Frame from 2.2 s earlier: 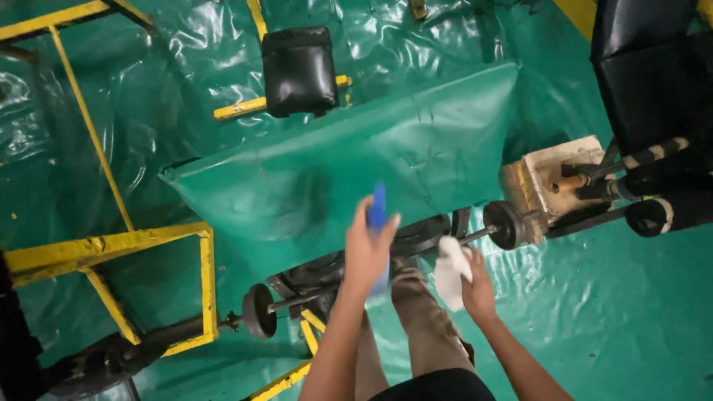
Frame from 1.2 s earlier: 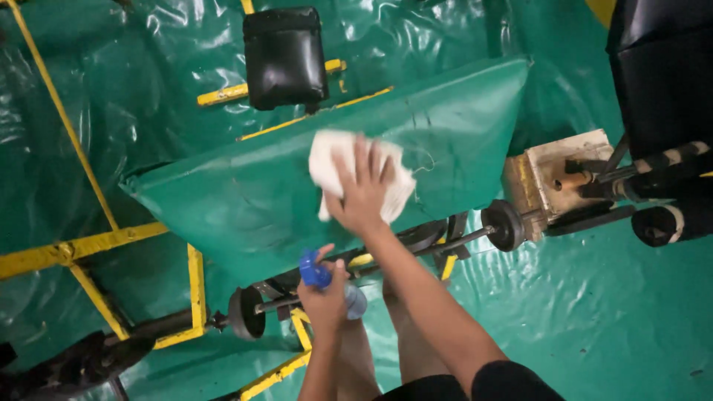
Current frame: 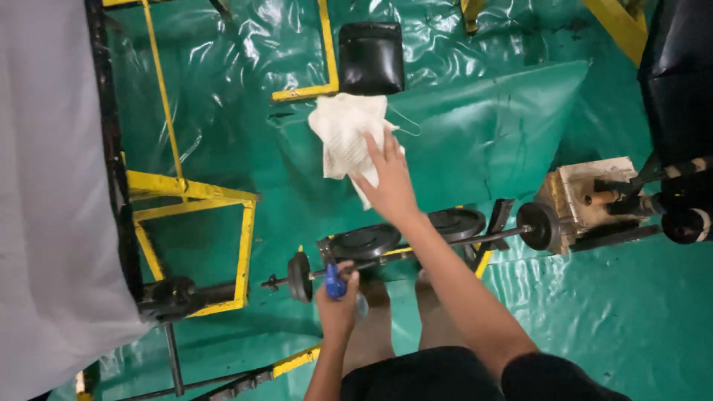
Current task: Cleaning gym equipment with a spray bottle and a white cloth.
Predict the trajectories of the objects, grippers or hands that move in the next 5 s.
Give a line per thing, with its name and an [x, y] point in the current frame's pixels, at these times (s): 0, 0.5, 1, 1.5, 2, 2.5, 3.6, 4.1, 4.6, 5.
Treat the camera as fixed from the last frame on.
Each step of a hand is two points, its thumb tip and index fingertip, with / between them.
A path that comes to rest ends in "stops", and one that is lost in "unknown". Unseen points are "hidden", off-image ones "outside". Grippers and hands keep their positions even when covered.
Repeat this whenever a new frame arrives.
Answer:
clear spray bottle with blue trigger: [345, 292] [400, 234] [467, 113] [485, 113] [486, 124] [484, 118] [475, 117] [481, 118] [485, 125] [485, 123]
white cloth: [351, 139] [364, 139] [358, 127] [343, 190] [337, 159] [324, 141] [328, 137] [366, 211] [361, 133] [397, 214]
left hand: [356, 274]/[349, 265] [422, 231]/[395, 195] [391, 111]/[360, 89] [350, 175]/[312, 177] [363, 163]/[345, 137] [349, 131]/[327, 108] [357, 138]/[340, 113] [386, 218]/[376, 205] [385, 128]/[367, 105] [416, 218]/[407, 209]
right hand: [355, 180]/[367, 133] [407, 259]/[397, 229] [447, 113]/[462, 100] [464, 102]/[482, 98] [469, 111]/[486, 109] [468, 107]/[484, 106] [462, 102]/[478, 101] [467, 103]/[484, 101] [469, 110]/[485, 109] [466, 109]/[482, 107]

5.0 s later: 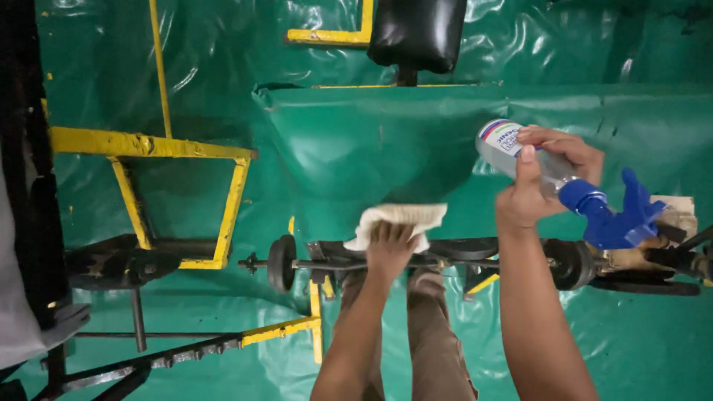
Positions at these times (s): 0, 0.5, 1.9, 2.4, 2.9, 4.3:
clear spray bottle with blue trigger: [551, 176] [544, 284] [561, 307] [573, 314] [566, 317] outside
white cloth: [396, 225] [428, 147] [480, 220] [583, 136] [474, 234] [474, 316]
left hand: [417, 234]/[410, 220] [473, 159]/[460, 121] [499, 239]/[500, 222] [612, 170]/[634, 130] [489, 253]/[497, 246] outside
right hand: [529, 146]/[555, 148] [520, 260]/[536, 260] [542, 292]/[550, 290] [553, 296]/[560, 295] [546, 300]/[554, 298] [501, 328]/[500, 304]

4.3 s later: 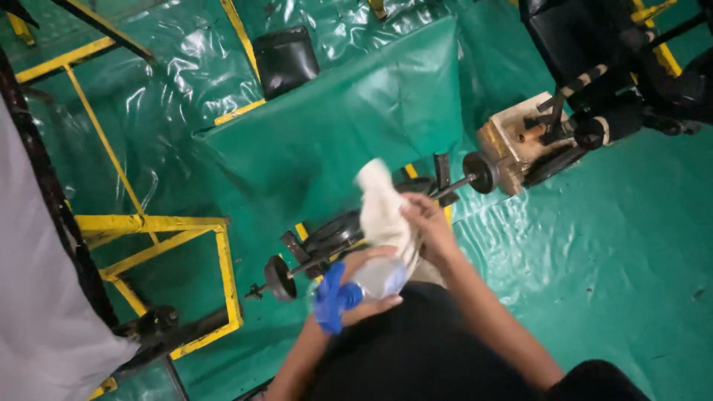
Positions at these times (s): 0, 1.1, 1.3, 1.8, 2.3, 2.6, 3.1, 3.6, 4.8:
clear spray bottle with blue trigger: [362, 285] [480, 295] [504, 297] [443, 301] [485, 315] [350, 254] [426, 271] [404, 243] [433, 183]
white cloth: [385, 214] [415, 261] [437, 283] [501, 284] [458, 256] [463, 205] [358, 264] [390, 259] [425, 185]
left hand: [398, 302]/[392, 255] [480, 360]/[486, 304] [511, 367]/[512, 307] [493, 365]/[477, 302] [498, 389]/[496, 316] [406, 309]/[379, 247] [424, 334]/[425, 280] [405, 285]/[394, 236] [418, 253]/[406, 228]
right hand: [402, 210]/[397, 200] [468, 295]/[475, 246] [491, 300]/[486, 280] [523, 275]/[523, 260] [458, 237]/[466, 214] [477, 225]/[480, 210] [426, 260]/[422, 251] [404, 275]/[401, 246] [426, 197]/[432, 174]

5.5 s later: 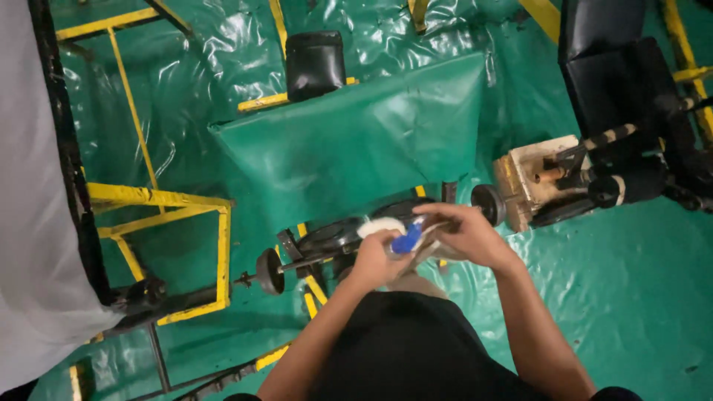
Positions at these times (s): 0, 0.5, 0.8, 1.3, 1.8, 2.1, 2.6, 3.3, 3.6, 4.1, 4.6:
clear spray bottle with blue trigger: [410, 239] [383, 265] [363, 279] [339, 260] [348, 253] [351, 265] [316, 272] [274, 266] [255, 253] [304, 246] [335, 259]
white cloth: [384, 232] [371, 224] [404, 221] [381, 245] [380, 253] [368, 252] [380, 270] [416, 256] [424, 255] [384, 252] [370, 250]
left hand: [412, 253]/[403, 239] [394, 267]/[386, 255] [380, 279]/[370, 270] [368, 254]/[356, 225] [365, 259]/[360, 246] [365, 284]/[363, 258] [332, 283]/[335, 258] [297, 267]/[290, 252] [281, 248]/[273, 241] [324, 243]/[313, 239] [362, 261]/[356, 250]
right hand: [437, 237]/[416, 212] [416, 248]/[402, 243] [410, 237]/[412, 218] [389, 258]/[399, 226] [388, 263]/[410, 217] [379, 276]/[390, 268] [423, 263]/[430, 255] [512, 258]/[519, 251] [534, 260]/[544, 254] [428, 283]/[424, 267] [383, 266]/[385, 257]

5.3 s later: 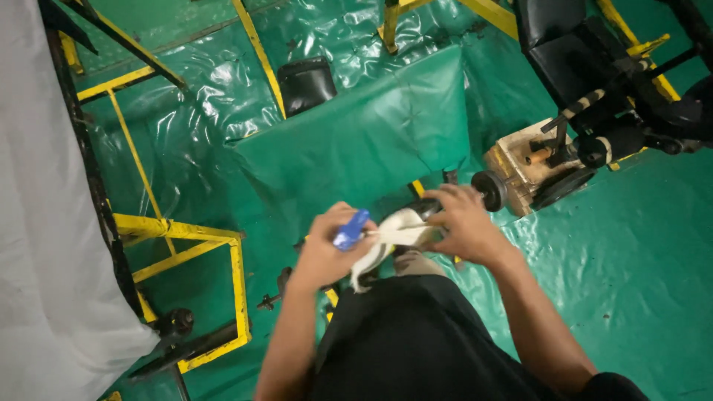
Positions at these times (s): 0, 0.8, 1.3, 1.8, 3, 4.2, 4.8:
clear spray bottle with blue trigger: [349, 236] [306, 225] [315, 215] [333, 229] [337, 233] [328, 235] [377, 225]
white cloth: [392, 237] [399, 210] [392, 235] [426, 217] [397, 215] [401, 234] [422, 206]
left hand: [375, 240]/[370, 231] [328, 214]/[323, 209] [334, 197]/[329, 196] [353, 205]/[351, 198] [354, 216]/[350, 215] [349, 222]/[343, 219] [389, 232]/[381, 218]
right hand: [425, 251]/[423, 228] [461, 212]/[463, 202] [426, 244]/[416, 224] [463, 193]/[435, 190] [434, 216]/[441, 184] [435, 210]/[437, 207] [460, 197]/[459, 185]

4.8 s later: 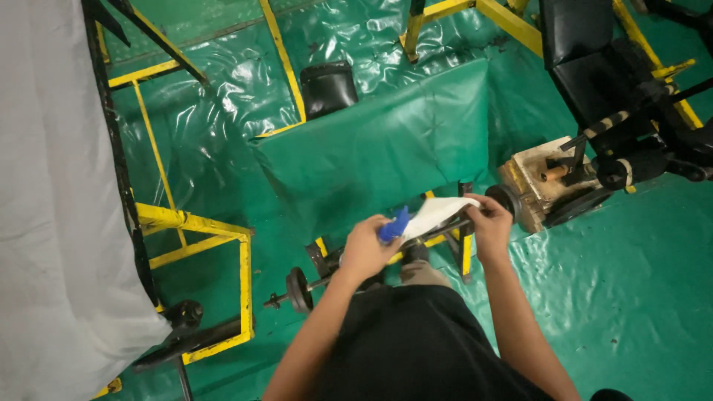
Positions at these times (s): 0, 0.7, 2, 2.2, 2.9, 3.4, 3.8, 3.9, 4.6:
clear spray bottle with blue trigger: [389, 232] [423, 249] [454, 130] [448, 123] [378, 132] [374, 137] [373, 136] [375, 134] [385, 138]
white cloth: [435, 215] [464, 207] [507, 159] [494, 151] [449, 137] [453, 102] [461, 121] [466, 151] [437, 107]
left hand: [400, 240]/[392, 225] [439, 267]/[436, 229] [477, 104]/[458, 101] [471, 99]/[453, 96] [388, 116]/[385, 118] [379, 115]/[379, 125] [377, 113]/[380, 125] [379, 111]/[382, 123] [393, 112]/[392, 125]
right hand: [473, 208]/[472, 196] [475, 215]/[454, 203] [524, 144]/[511, 138] [502, 147]/[499, 141] [435, 141]/[456, 130] [439, 97]/[453, 86] [451, 118]/[466, 109] [463, 148]/[474, 142] [409, 111]/[416, 95]

